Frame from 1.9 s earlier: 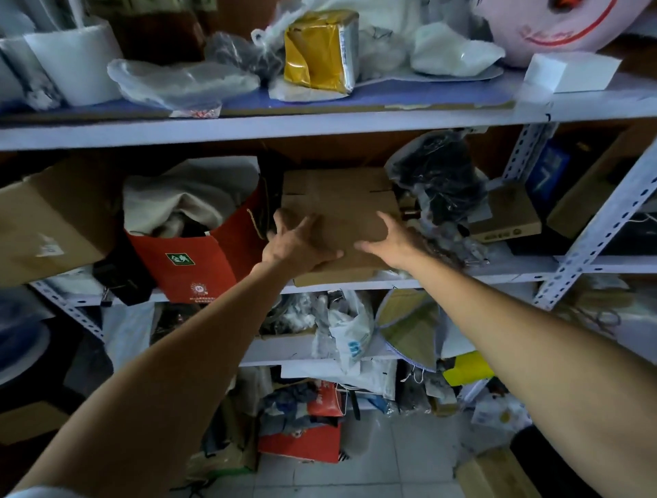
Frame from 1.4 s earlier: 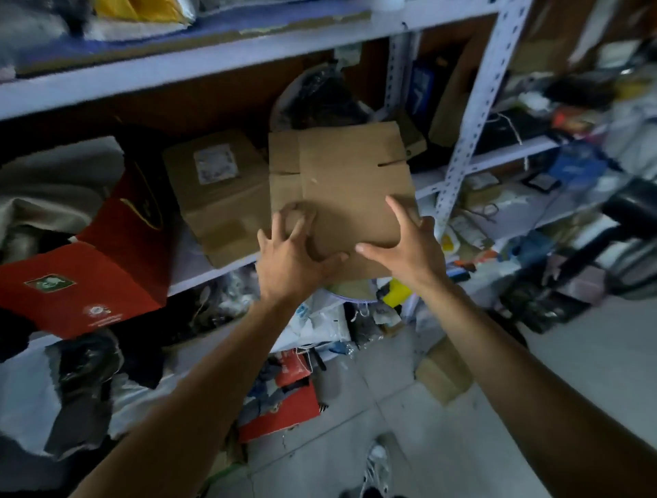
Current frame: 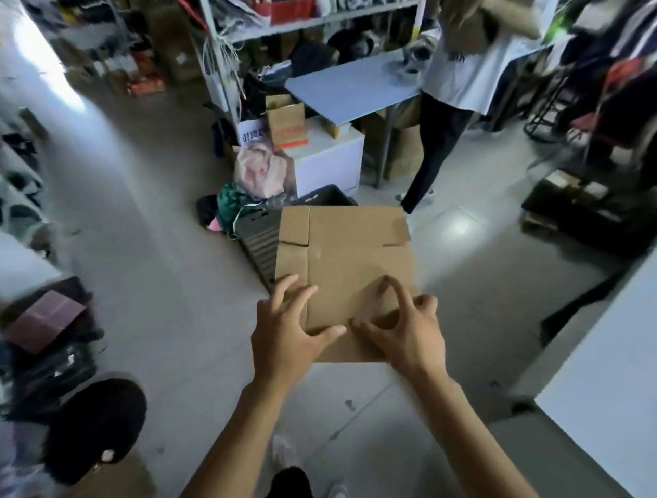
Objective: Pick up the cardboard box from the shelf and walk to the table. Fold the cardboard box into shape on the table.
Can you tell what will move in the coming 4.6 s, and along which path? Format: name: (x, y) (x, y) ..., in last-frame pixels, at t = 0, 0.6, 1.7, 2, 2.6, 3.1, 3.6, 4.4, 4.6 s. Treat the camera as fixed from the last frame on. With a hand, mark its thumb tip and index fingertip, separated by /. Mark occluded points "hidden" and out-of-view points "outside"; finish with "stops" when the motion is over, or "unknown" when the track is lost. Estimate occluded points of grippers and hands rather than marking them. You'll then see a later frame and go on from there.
small brown cardboard box: (345, 279) (491, 190) outside outside outside outside outside outside outside
left hand: (343, 327)/(319, 288) (467, 206)/(462, 188) (629, 163)/(639, 152) outside outside outside outside outside outside
right hand: (354, 320)/(386, 277) (477, 218)/(520, 209) (650, 162)/outside outside outside outside outside outside outside

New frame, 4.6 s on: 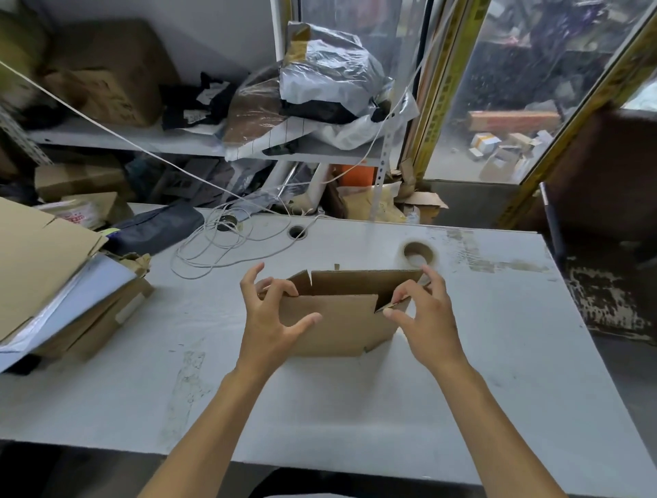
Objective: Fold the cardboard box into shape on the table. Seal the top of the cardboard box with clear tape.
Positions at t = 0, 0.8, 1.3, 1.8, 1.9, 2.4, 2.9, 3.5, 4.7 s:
small brown cardboard box: (339, 313) (331, 291) (341, 274) (334, 277) (333, 275) (337, 274) (338, 273) (338, 276) (346, 271)
roll of clear tape: (418, 258) (418, 258) (418, 258) (418, 258) (418, 258) (418, 258) (418, 258) (418, 258) (402, 234)
left hand: (320, 317)/(300, 299) (320, 301)/(316, 288) (326, 306)/(320, 260) (318, 299)/(288, 243) (315, 294)/(279, 240) (306, 283)/(297, 262) (308, 274)/(282, 224) (308, 272)/(309, 250) (307, 272)/(311, 252)
right hand: (385, 309)/(392, 303) (352, 316)/(367, 255) (350, 300)/(371, 248) (376, 288)/(381, 285) (374, 289)/(382, 288) (368, 281)/(372, 276) (372, 278)/(385, 236) (377, 275)/(363, 257) (408, 239)/(406, 234)

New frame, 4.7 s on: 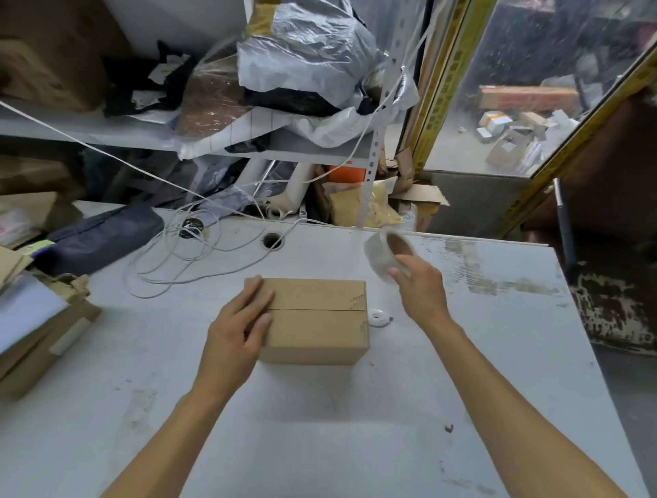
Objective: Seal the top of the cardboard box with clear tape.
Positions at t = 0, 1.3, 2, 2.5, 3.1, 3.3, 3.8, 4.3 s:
small brown cardboard box: (311, 320) (256, 354) stops
roll of clear tape: (390, 255) (294, 270) (268, 281) (351, 284) (330, 305) (327, 308) (337, 309) (334, 320)
left hand: (265, 316)/(272, 289) (252, 246)/(248, 255) (215, 271)/(218, 280) (184, 274)/(185, 287) (198, 291)/(208, 304) (195, 298)/(203, 308) (192, 292)/(195, 300) (192, 287)/(193, 297)
right hand: (395, 268)/(394, 260) (289, 281)/(311, 249) (266, 299)/(284, 254) (328, 304)/(340, 256) (320, 312)/(329, 264) (314, 319)/(328, 267) (340, 322)/(346, 298) (325, 332)/(337, 304)

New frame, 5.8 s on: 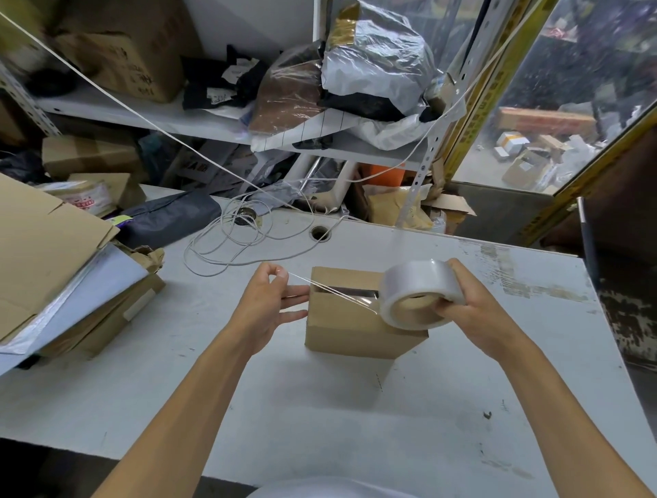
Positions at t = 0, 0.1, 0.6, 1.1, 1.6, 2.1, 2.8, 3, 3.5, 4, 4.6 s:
roll of clear tape: (420, 295) (427, 290) (420, 291) (425, 284) (418, 285) (427, 280) (422, 287) (422, 290) (420, 288) (420, 289) (415, 292)
left hand: (283, 272)/(285, 280) (284, 267)/(289, 275) (283, 269)/(287, 278) (284, 276)/(291, 284) (285, 277)/(294, 287) (292, 296)/(300, 302) (288, 288)/(291, 295) (288, 286)/(291, 294) (293, 308)/(298, 315) (290, 296)/(288, 305) (296, 298)/(292, 303)
right hand: (428, 304)/(427, 284) (426, 299)/(429, 275) (418, 291)/(430, 274) (423, 279)/(432, 265) (419, 283)/(428, 265) (429, 280)/(433, 260) (420, 285)/(430, 265) (420, 291)/(430, 271) (422, 292)/(429, 270) (423, 291)/(430, 271) (415, 293)/(426, 277)

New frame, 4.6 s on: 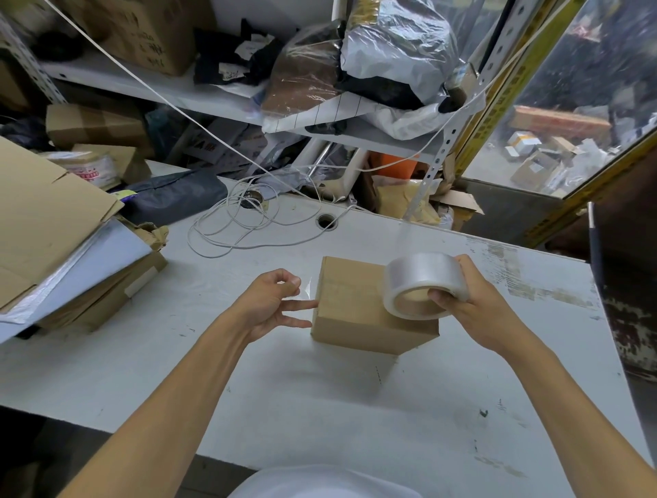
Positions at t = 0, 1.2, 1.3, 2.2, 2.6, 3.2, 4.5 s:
roll of clear tape: (424, 286) (428, 286) (428, 287) (424, 287) (421, 286) (414, 286) (450, 313)
left hand: (301, 285)/(297, 290) (318, 288)/(307, 294) (316, 290)/(307, 293) (362, 339)/(333, 255) (356, 330)/(343, 243) (363, 329)/(354, 245) (415, 278)/(387, 247)
right hand: (424, 288)/(436, 272) (431, 285)/(438, 270) (430, 286)/(439, 270) (419, 290)/(438, 274) (421, 295)/(437, 276) (418, 293)/(437, 275) (448, 326)/(464, 301)

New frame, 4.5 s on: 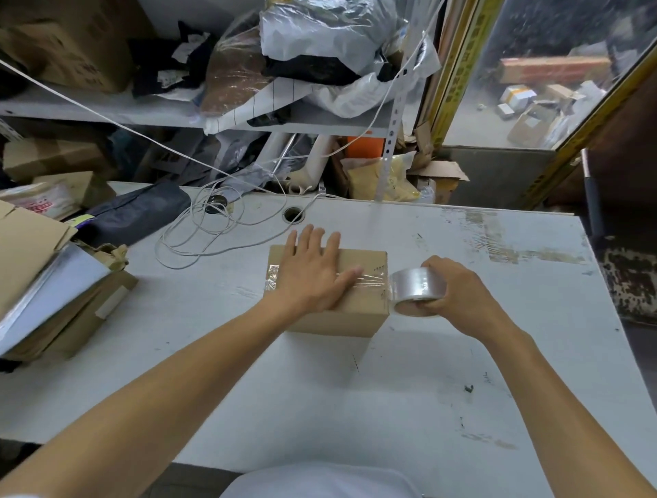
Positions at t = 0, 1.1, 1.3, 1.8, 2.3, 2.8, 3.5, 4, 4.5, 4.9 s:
small brown cardboard box: (328, 291) (322, 291) (322, 292) (295, 293) (229, 299) (226, 297) (225, 299) stops
roll of clear tape: (417, 291) (418, 296) (412, 301) (321, 306) (321, 306) (321, 306) (321, 306) (321, 306) (321, 306) (328, 306)
small white cutter: hidden hidden hidden (409, 291) (396, 286) (338, 276) (314, 294) (339, 305) (391, 300) (400, 283)
left hand: (360, 261)/(336, 232) (393, 328)/(386, 248) (392, 327)/(386, 248) (360, 328)/(354, 250) (289, 329)/(282, 253) stops
right hand: (404, 306)/(419, 277) (420, 293)/(424, 286) (410, 299)/(416, 291) (424, 275)/(414, 267) (400, 281)/(398, 274) (333, 275)/(337, 268) (306, 286)/(313, 284) (328, 301)/(326, 301) (387, 295)/(395, 299) (329, 315)/(335, 289)

